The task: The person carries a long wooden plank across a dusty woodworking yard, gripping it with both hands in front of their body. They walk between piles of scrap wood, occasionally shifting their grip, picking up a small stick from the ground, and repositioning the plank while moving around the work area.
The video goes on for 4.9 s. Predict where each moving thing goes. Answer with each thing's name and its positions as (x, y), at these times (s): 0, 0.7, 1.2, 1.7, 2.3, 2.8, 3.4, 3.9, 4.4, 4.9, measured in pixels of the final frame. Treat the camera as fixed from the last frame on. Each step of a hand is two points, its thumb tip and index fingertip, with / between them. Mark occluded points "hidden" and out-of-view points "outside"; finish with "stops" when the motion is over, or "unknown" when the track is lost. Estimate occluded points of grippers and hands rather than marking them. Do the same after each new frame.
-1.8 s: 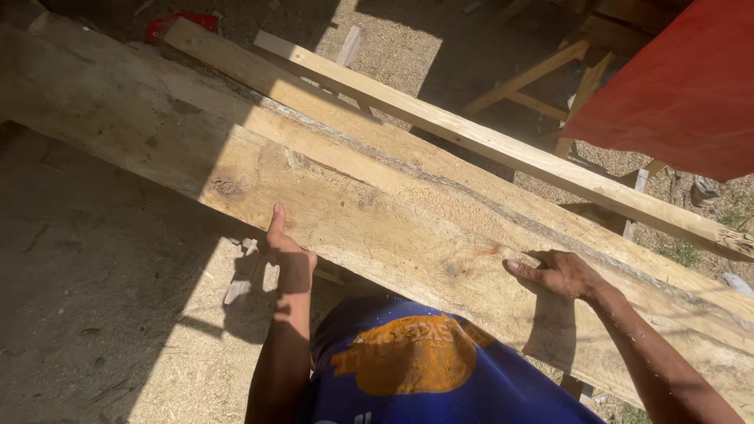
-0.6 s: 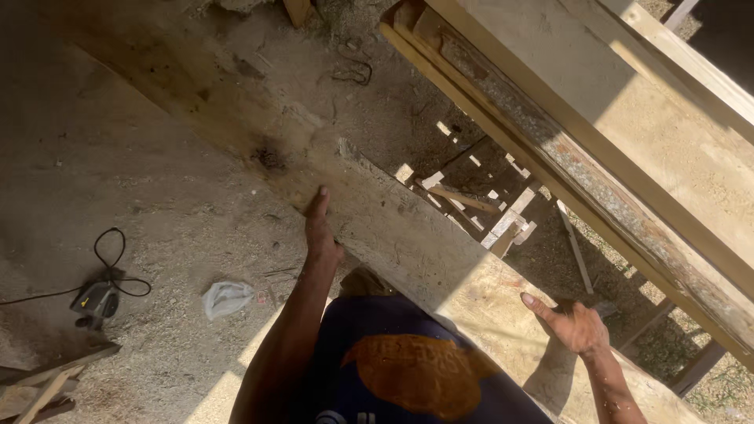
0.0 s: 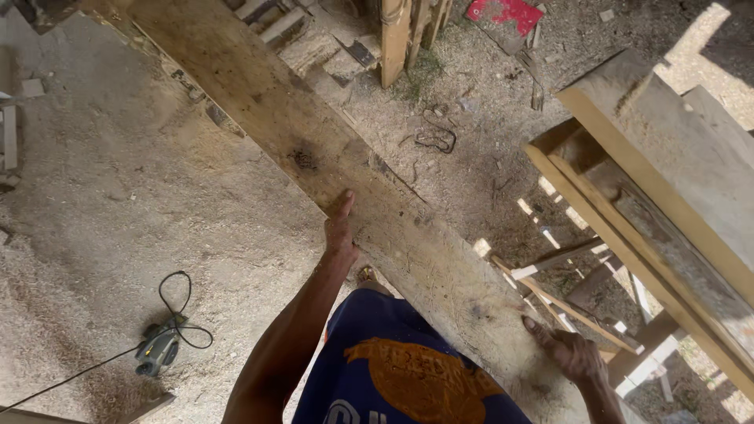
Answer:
long wide wooden plank: (395, 230) (325, 80) (283, 29) outside outside (275, 3) (316, 40) (339, 76) (364, 92) (374, 115)
left hand: (350, 191)/(350, 186) (295, 32)/(300, 45) (323, 97)/(325, 115) outside/(270, 26) (263, 16)/(276, 48) (321, 90)/(325, 90) (344, 102)/(352, 112) (367, 143)/(370, 162) (409, 172)/(406, 190) (427, 213)/(421, 228)
right hand: (533, 327)/(560, 354) (443, 172)/(457, 174) (391, 115)/(381, 95) (312, 1)/(330, 15) outside/(302, 4) (342, 45)/(354, 69) (383, 74)/(388, 100) (410, 108)/(401, 127) (456, 139)/(444, 159) (473, 180)/(465, 202)

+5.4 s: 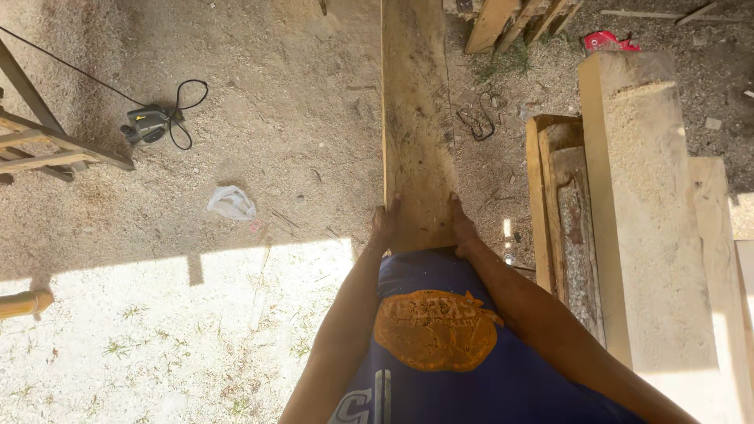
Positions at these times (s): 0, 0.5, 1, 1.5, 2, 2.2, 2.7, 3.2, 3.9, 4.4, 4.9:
long wide wooden plank: (416, 106) (425, 104) (431, 94) (428, 161) (431, 144) (433, 146) (434, 166) (431, 156) (432, 138) (430, 120) (428, 116)
left hand: (402, 199)/(392, 201) (410, 208)/(415, 222) (425, 193)/(404, 209) (416, 243)/(402, 253) (422, 215)/(407, 226) (426, 209)/(418, 213) (413, 224)/(406, 235) (415, 235)/(408, 244) (421, 228)/(411, 223) (417, 216)/(406, 229) (414, 209)/(407, 225)
right hand: (455, 195)/(437, 208) (468, 217)/(449, 227) (480, 212)/(455, 223) (470, 271)/(458, 279) (476, 238)/(452, 244) (481, 233)/(463, 238) (479, 233)/(460, 245) (481, 242)/(475, 244) (481, 229)/(475, 241) (478, 219)/(466, 234) (474, 209)/(463, 226)

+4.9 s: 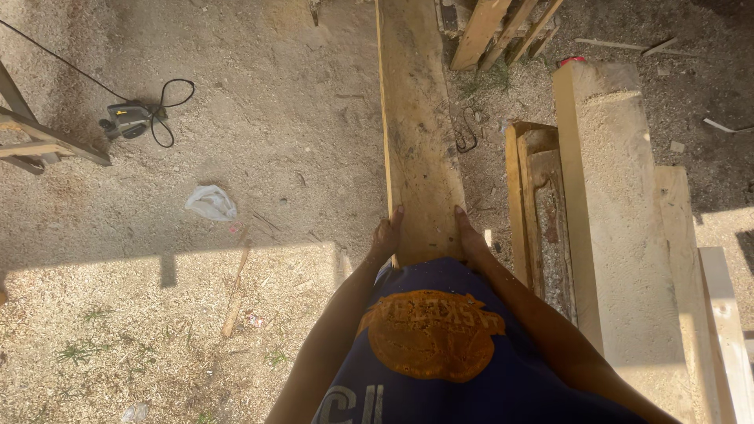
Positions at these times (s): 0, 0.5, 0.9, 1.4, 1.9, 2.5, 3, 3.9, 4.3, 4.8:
long wide wooden plank: (416, 118) (412, 106) (411, 103) (408, 93) (406, 81) (404, 71) (401, 45) (399, 30) stops
left hand: (400, 208)/(393, 226) (396, 200)/(390, 220) (394, 195)/(389, 215) (390, 187)/(386, 209) (388, 178)/(384, 196) (388, 162)/(382, 177) (382, 164)/(384, 174) (383, 166)/(381, 166) (379, 164)/(385, 140) (377, 160)/(383, 142)
right hand: (459, 207)/(448, 226) (454, 197)/(446, 219) (452, 192)/(443, 213) (448, 184)/(449, 202) (444, 171)/(447, 189) (442, 154)/(442, 172) (440, 154)/(422, 178) (439, 158)/(425, 178) (435, 147)/(419, 170) (435, 139)/(422, 161)

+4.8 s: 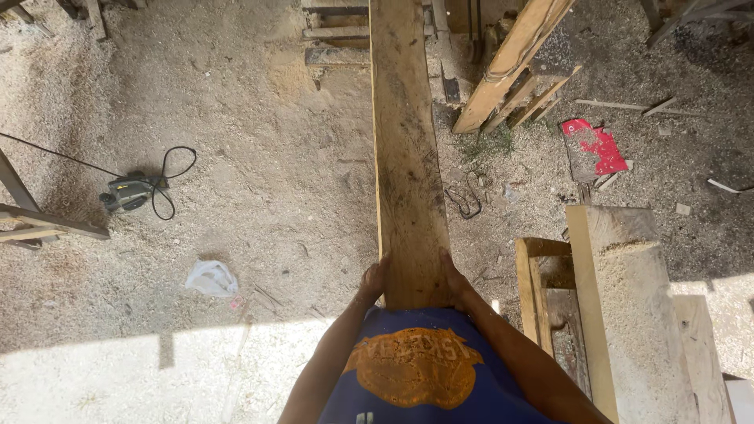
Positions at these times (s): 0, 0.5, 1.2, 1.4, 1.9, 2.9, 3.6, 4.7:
long wide wooden plank: (405, 135) (405, 129) (405, 117) (403, 116) (404, 111) (403, 90) (403, 79) (401, 65)
left hand: (385, 264)/(391, 245) (385, 250)/(390, 231) (385, 231)/(390, 215) (385, 226)/(390, 211) (384, 210)/(389, 216) (385, 185)/(385, 206) (383, 174)/(384, 192) (381, 164)/(386, 154)
right hand: (444, 250)/(431, 261) (443, 234)/(431, 247) (442, 215)/(431, 229) (441, 213)/(432, 228) (439, 202)/(439, 208) (438, 180)/(436, 192) (437, 166)/(437, 178) (435, 145)/(434, 161)

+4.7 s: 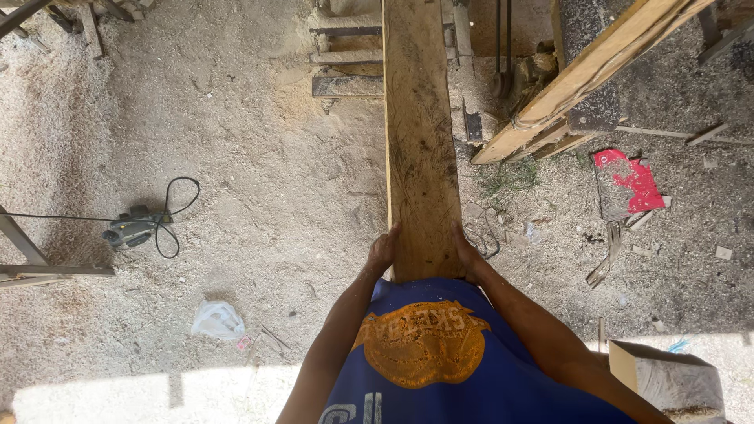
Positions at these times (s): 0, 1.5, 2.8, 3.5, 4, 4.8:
long wide wooden plank: (419, 124) (418, 98) (417, 81) (419, 72) (417, 56) (416, 32)
left hand: (394, 233)/(400, 218) (394, 219)/(396, 200) (394, 174)/(392, 192) (395, 172)/(397, 161) (396, 159)/(398, 152) (393, 139)/(398, 130)
right hand: (456, 222)/(453, 227) (455, 199)/(450, 215) (453, 164)/(452, 183) (453, 150)/(452, 173) (452, 139)/(452, 160) (451, 121)/(451, 138)

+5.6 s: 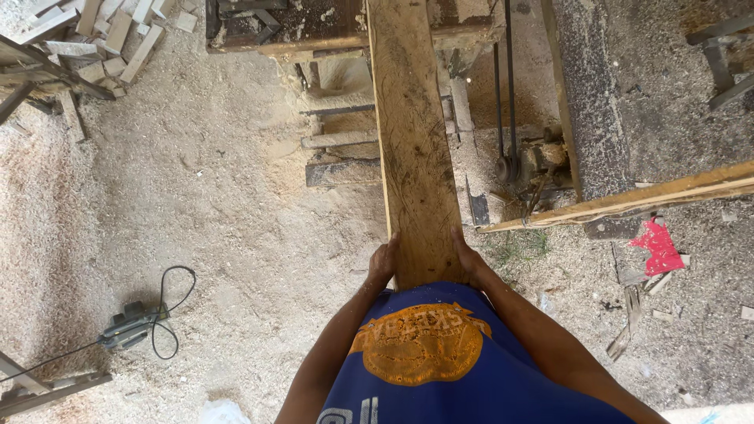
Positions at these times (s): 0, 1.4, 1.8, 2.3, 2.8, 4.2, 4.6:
long wide wooden plank: (411, 118) outside outside outside outside outside outside
left hand: (395, 240)/(398, 234) (322, 216)/(318, 217) (231, 188)/(233, 192) (177, 48)/(181, 57) outside outside outside
right hand: (455, 229)/(454, 238) (325, 207)/(349, 202) (240, 199)/(261, 197) (164, 48)/(191, 51) outside outside outside

